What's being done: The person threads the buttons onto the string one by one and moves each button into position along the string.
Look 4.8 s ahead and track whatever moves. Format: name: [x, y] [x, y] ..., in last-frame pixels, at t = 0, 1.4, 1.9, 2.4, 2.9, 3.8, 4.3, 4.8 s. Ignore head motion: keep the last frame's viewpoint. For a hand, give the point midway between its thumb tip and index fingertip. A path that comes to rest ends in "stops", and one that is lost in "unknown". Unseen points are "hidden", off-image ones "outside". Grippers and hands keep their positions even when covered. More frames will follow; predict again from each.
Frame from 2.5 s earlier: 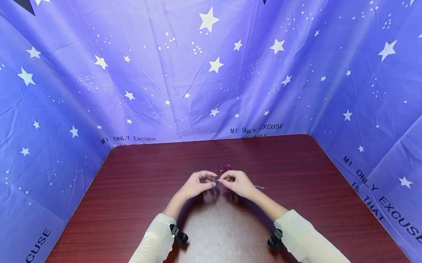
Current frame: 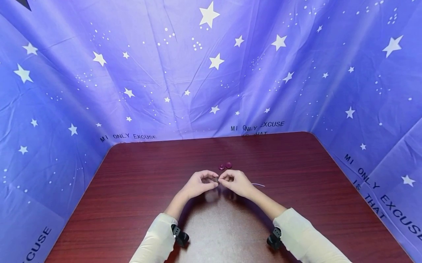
thin white string: [228, 183] [225, 185] [225, 185] [225, 185] [224, 185] [224, 183] [218, 179] [217, 180]
left hand: [221, 182] [221, 178] [220, 179] [219, 179] [219, 181] [218, 180] [215, 181] [212, 181]

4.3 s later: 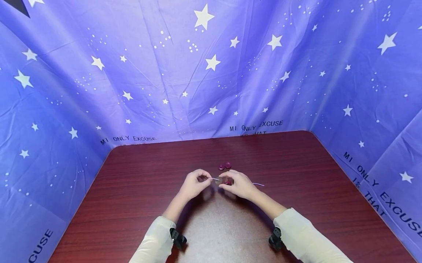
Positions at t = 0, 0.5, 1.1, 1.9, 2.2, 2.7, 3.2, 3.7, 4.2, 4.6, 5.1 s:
left hand: [214, 181] [211, 181] [208, 181] [205, 183] [204, 182] [203, 181] [204, 181] [204, 182] [206, 182] [208, 183] [211, 184]

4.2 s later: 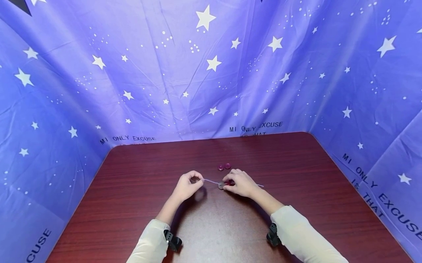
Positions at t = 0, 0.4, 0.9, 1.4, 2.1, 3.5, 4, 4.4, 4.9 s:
left hand: [206, 182] [208, 183] [211, 184] [211, 184] [213, 185] [213, 185] [213, 171] [220, 168] [225, 167]
right hand: [226, 186] [221, 181] [214, 183] [213, 185] [215, 189] [220, 186] [221, 187] stops

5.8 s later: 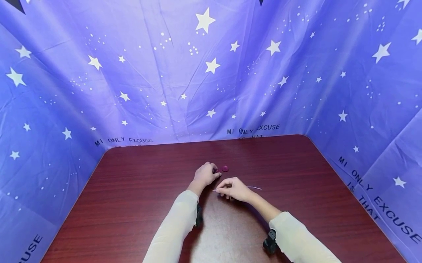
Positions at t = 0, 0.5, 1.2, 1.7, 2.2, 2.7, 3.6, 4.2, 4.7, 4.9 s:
thin white string: [217, 191] [217, 190] [217, 189] [218, 187] [217, 186] [217, 184] [218, 181] stops
purple button: [216, 170] [215, 171] [211, 171] [209, 172] [205, 173] [202, 174] [203, 178] [207, 180] stops
left hand: [222, 173] [221, 173] [215, 173] [214, 173] [209, 175] [206, 175] [206, 181] [209, 181] stops
right hand: [220, 192] [221, 192] [220, 191] [220, 190] [221, 188] [221, 186] [221, 183] [218, 182] stops

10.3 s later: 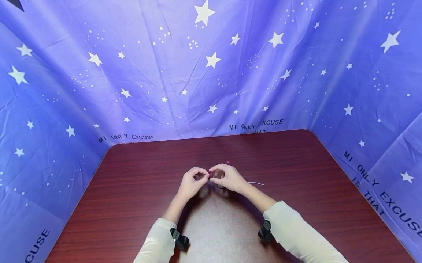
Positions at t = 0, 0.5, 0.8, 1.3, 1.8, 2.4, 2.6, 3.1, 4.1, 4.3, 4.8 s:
thin white string: [215, 180] [213, 177] [211, 177] [206, 176] [207, 177] stops
purple button: [210, 175] [209, 175] [208, 175] [210, 177] [212, 179] [213, 180] [213, 180] [213, 181] stops
right hand: [213, 177] [212, 177] [212, 177] [213, 179] [215, 181] [217, 182] stops

